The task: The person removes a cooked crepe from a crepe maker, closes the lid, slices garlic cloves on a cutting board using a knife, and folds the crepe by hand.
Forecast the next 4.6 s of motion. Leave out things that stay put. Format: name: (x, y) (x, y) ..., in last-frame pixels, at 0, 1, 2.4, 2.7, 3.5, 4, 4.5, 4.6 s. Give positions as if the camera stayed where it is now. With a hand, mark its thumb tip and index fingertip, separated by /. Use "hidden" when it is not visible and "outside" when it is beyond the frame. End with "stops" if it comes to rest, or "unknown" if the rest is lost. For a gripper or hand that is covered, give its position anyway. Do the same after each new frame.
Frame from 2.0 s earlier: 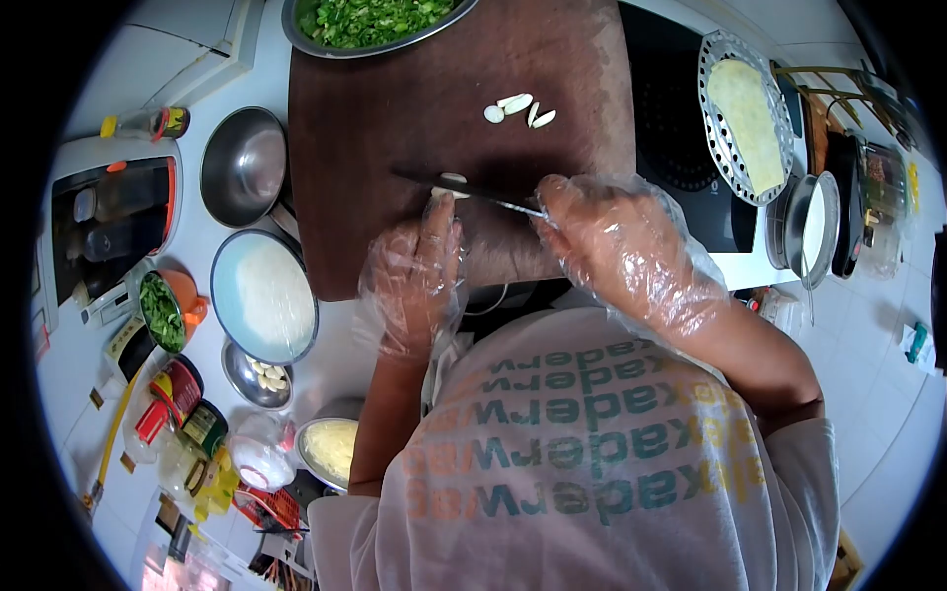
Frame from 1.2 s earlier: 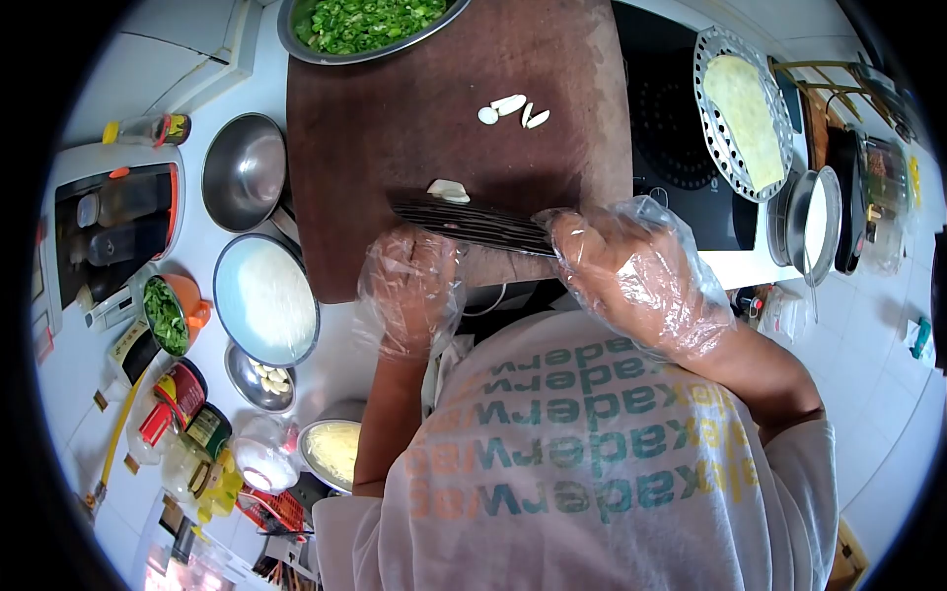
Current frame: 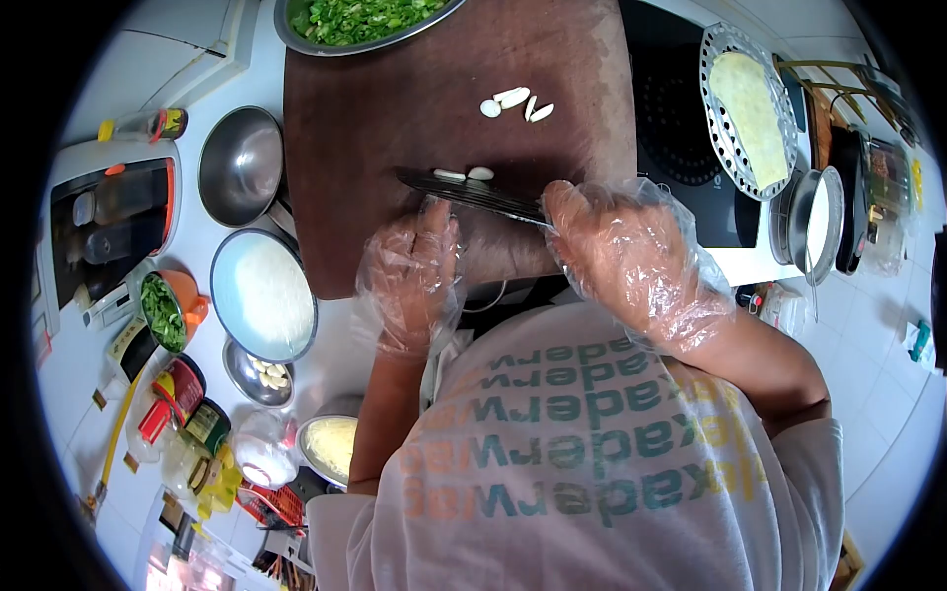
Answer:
dark patterned kitchen knife: (482, 197) (489, 196) (487, 222) (478, 212) (498, 190) (519, 172) (523, 161) (522, 170)
peeled garlic clove: (448, 183) (444, 183) (444, 196) (445, 191) (452, 160) (477, 152) (485, 125) (484, 131)
left hand: (453, 226)/(439, 208) (451, 230)/(444, 195) (442, 233)/(443, 211) (441, 236)/(442, 215) (433, 246)/(418, 244) (436, 240)/(426, 239) (436, 241)/(426, 241) (427, 241)/(416, 237)
right hand: (564, 234)/(565, 213) (562, 226)/(583, 212) (581, 241)/(578, 230) (564, 243)/(571, 225) (556, 218)/(577, 199) (587, 202)/(611, 188) (613, 210)/(620, 178) (620, 210)/(616, 176)

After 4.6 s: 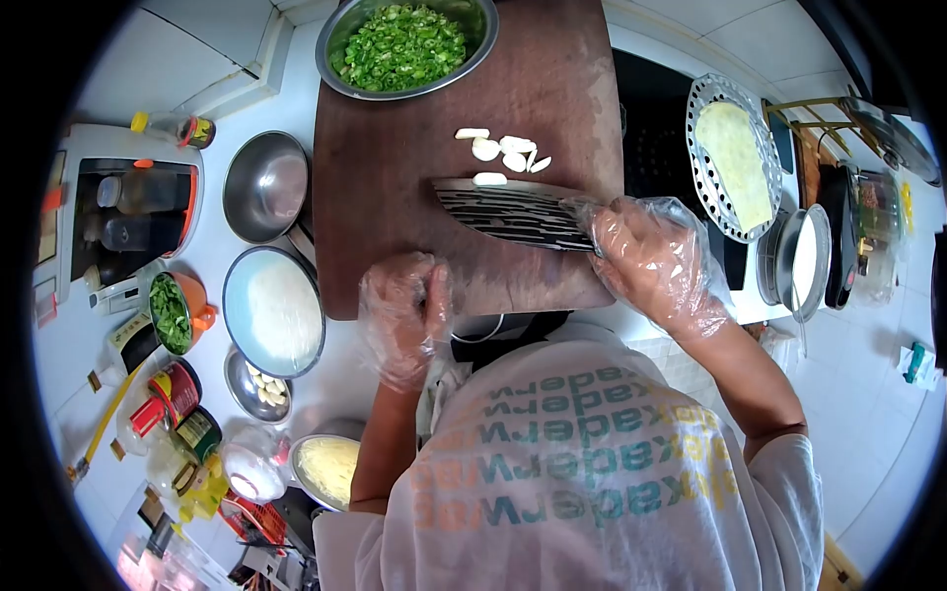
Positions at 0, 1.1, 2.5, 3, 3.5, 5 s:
dark patterned kitchen knife: (521, 214) (523, 237) (524, 239) (527, 231) (544, 221) (522, 233)
peeled garlic clove: hidden hidden (336, 308) (462, 258) (472, 244) (484, 231)
left hand: (435, 272)/(426, 267) (270, 314)/(250, 306) (341, 325)/(315, 306) (455, 273)/(445, 245) (448, 271)/(437, 260) (472, 266)/(486, 242)
right hand: (605, 250)/(601, 220) (583, 268)/(594, 253) (577, 276)/(590, 258) (584, 271)/(603, 251) (592, 261)/(605, 248) (588, 268)/(593, 249)

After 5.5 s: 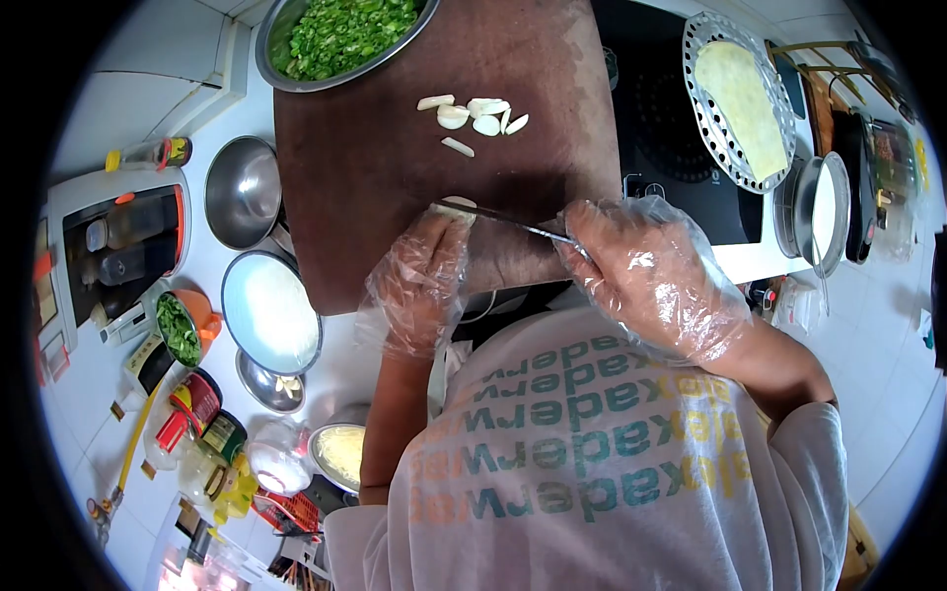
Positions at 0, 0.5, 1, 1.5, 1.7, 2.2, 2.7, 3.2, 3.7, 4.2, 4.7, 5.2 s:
dark patterned kitchen knife: (506, 222) (512, 209) (505, 193) (512, 208) (504, 214) (487, 209) (512, 213) (500, 209) (501, 197) (511, 197) (503, 206) (523, 186)
peeled garlic clove: (456, 210) (455, 209) (455, 212) (456, 209) (454, 211) (455, 210) (458, 207) (456, 207) (459, 206) (464, 210) (470, 213) (475, 198)
left hand: (452, 244)/(465, 220) (450, 241)/(460, 225) (448, 241)/(457, 219) (450, 241)/(456, 224) (452, 242)/(460, 225) (447, 244)/(457, 222) (451, 240)/(451, 224) (450, 240)/(455, 221) (447, 237)/(449, 220) (454, 239)/(459, 221) (456, 239)/(460, 223) (476, 236)/(487, 215)
right hand: (588, 256)/(579, 222) (582, 239)/(587, 226) (554, 225)/(575, 211) (568, 239)/(588, 225) (565, 241)/(585, 226) (548, 232)/(569, 223) (568, 239)/(589, 227) (558, 236)/(582, 224) (553, 230)/(576, 217) (568, 233)/(590, 220) (564, 237)/(583, 227) (579, 224)/(598, 214)

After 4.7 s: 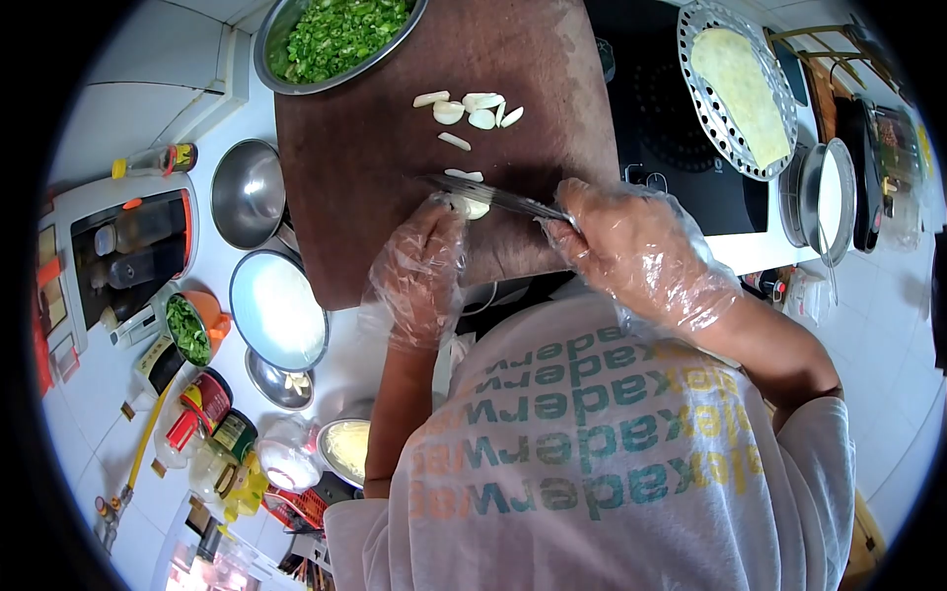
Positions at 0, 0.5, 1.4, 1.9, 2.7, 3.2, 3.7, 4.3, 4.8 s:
dark patterned kitchen knife: (497, 197) (516, 176) (534, 151) (533, 150) (541, 151) (522, 166) (506, 203) (507, 196) (502, 194)
peeled garlic clove: (468, 205) (472, 190) (482, 210) hidden hidden (445, 209) (449, 205) (455, 199) (454, 198)
left hand: (455, 232)/(458, 215) (474, 227)/(483, 206) (457, 227)/(469, 201) (475, 226)/(484, 200) (455, 224)/(449, 204) (363, 263)/(367, 282) (443, 231)/(440, 212) (453, 228)/(456, 206) (452, 226)/(453, 210)
right hand: (559, 224)/(578, 214) (573, 212)/(592, 201) (599, 203)/(620, 190) (599, 202)/(620, 189) (603, 201)/(623, 185) (586, 214)/(605, 196) (558, 230)/(577, 214) stops

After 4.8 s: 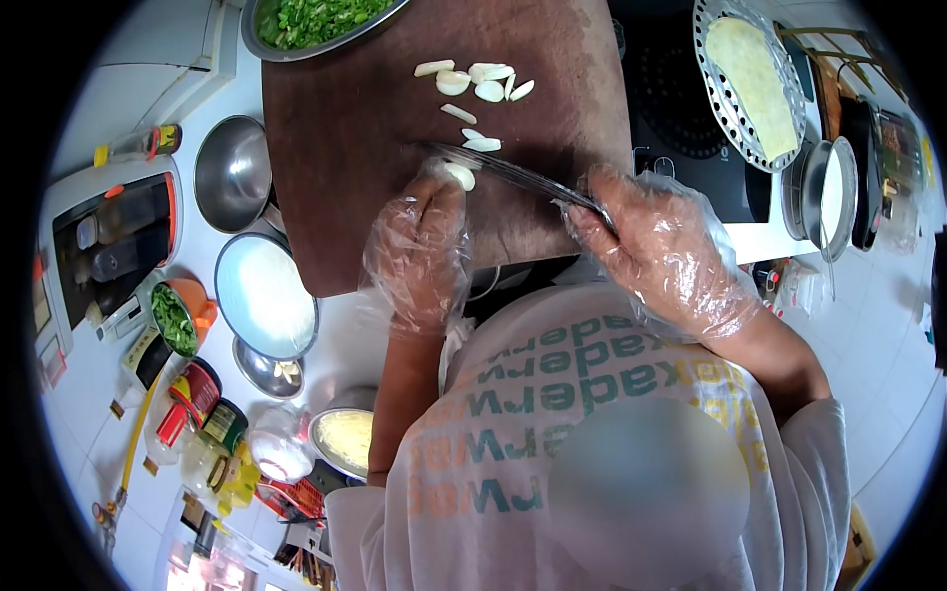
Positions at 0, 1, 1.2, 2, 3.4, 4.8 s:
left hand: (455, 206)/(458, 189) (459, 206)/(465, 189) (453, 205)/(461, 186) (454, 201)/(455, 181) (445, 198)/(443, 187) (442, 195)/(436, 187)

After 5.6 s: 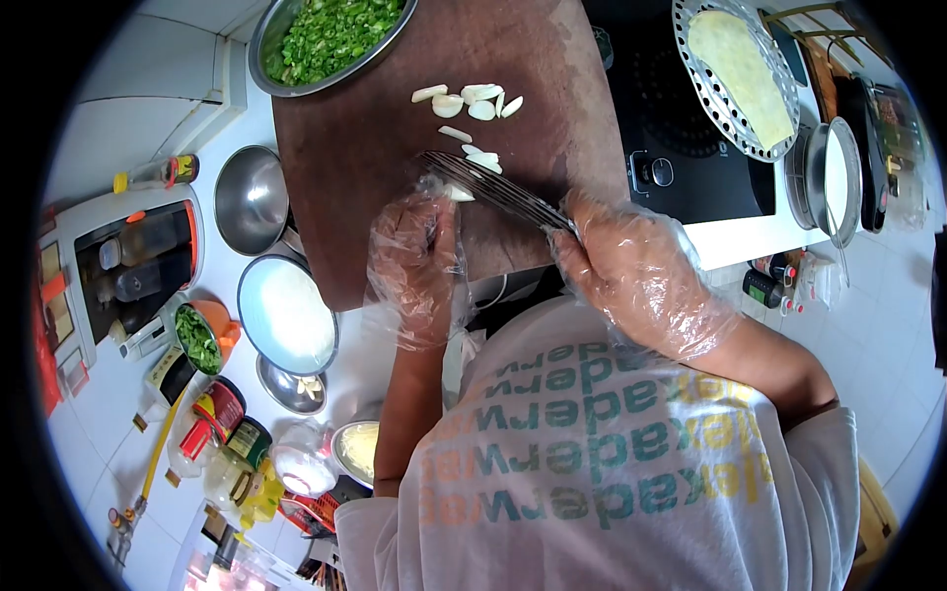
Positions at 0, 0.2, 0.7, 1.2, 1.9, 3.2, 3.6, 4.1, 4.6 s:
dark patterned kitchen knife: (497, 189) (500, 187) (500, 189) (495, 191) (494, 187) (482, 195) (502, 178) (505, 143) (512, 163)
peeled garlic clove: (456, 191) (456, 191) (456, 194) (456, 194) (456, 194) (456, 194) (454, 173) (462, 170) (462, 170)
left hand: (445, 212)/(440, 205) (452, 215)/(448, 208) (422, 216)/(415, 205) (420, 215)/(411, 204) (433, 212)/(425, 206) (426, 214)/(420, 213) (426, 216)/(418, 208) (440, 280)/(438, 258) (402, 235)/(397, 224)
right hand: (564, 237)/(579, 219) (563, 239)/(579, 219) (560, 229)/(580, 218) (564, 237)/(578, 215) (556, 230)/(577, 213) (544, 233)/(565, 219) (553, 224)/(572, 205) (569, 200)/(588, 190) (577, 211)/(594, 195)

